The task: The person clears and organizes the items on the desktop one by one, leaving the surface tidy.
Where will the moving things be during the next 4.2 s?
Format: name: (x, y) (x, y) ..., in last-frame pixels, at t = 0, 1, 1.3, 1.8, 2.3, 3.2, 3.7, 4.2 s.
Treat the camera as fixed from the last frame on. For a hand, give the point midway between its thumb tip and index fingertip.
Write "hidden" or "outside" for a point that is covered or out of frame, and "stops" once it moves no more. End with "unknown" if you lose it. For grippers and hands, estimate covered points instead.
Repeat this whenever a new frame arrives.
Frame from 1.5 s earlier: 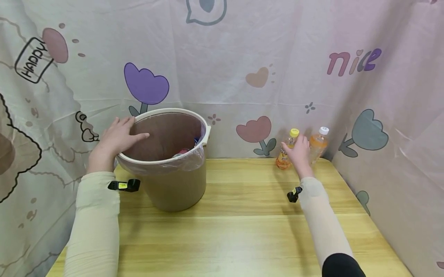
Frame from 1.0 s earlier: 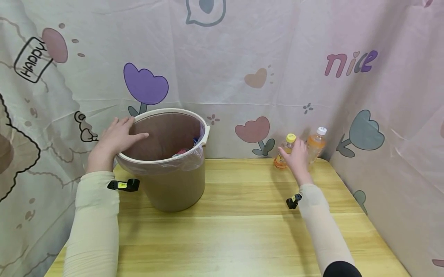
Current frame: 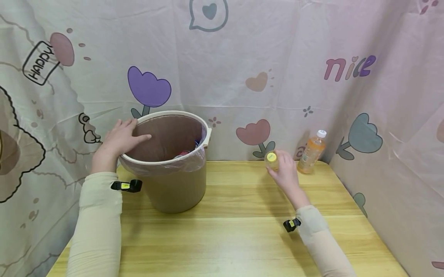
yellow-capped plastic bottle: (272, 160) (257, 160) (250, 156) (238, 147) (226, 138) (199, 130) (194, 135) (191, 135)
right hand: (267, 160) (251, 161) (244, 159) (230, 153) (218, 144) (192, 138) (186, 144) (182, 143)

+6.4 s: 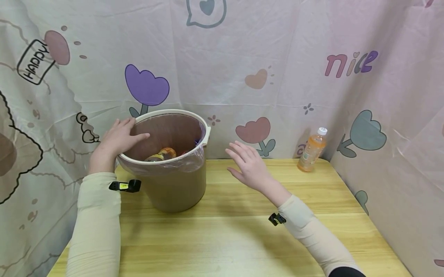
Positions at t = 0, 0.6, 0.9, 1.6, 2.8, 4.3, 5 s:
right hand: (223, 160) (244, 162) (255, 162) (280, 165) (319, 153) (317, 139) (316, 141)

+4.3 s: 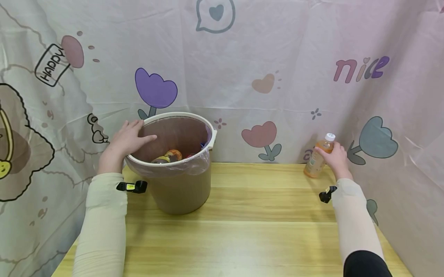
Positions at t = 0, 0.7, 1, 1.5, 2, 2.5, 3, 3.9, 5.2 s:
white-capped orange plastic bottle: (319, 156) (320, 158) (319, 160) (316, 161) (313, 163) (308, 168) (303, 171) (284, 178) (254, 161)
right hand: (325, 144) (324, 147) (324, 149) (318, 155) (311, 161) (305, 168) (300, 171) (279, 181) (244, 172)

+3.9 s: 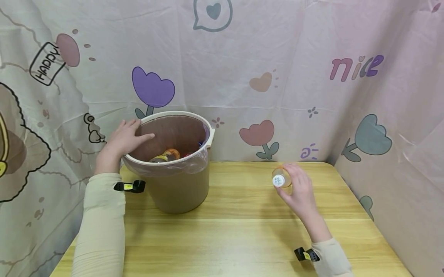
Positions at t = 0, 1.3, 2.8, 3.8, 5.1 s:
white-capped orange plastic bottle: (282, 176) (252, 159) (199, 143) (179, 146) (168, 146)
right hand: (277, 179) (243, 170) (194, 155) (179, 156) unknown

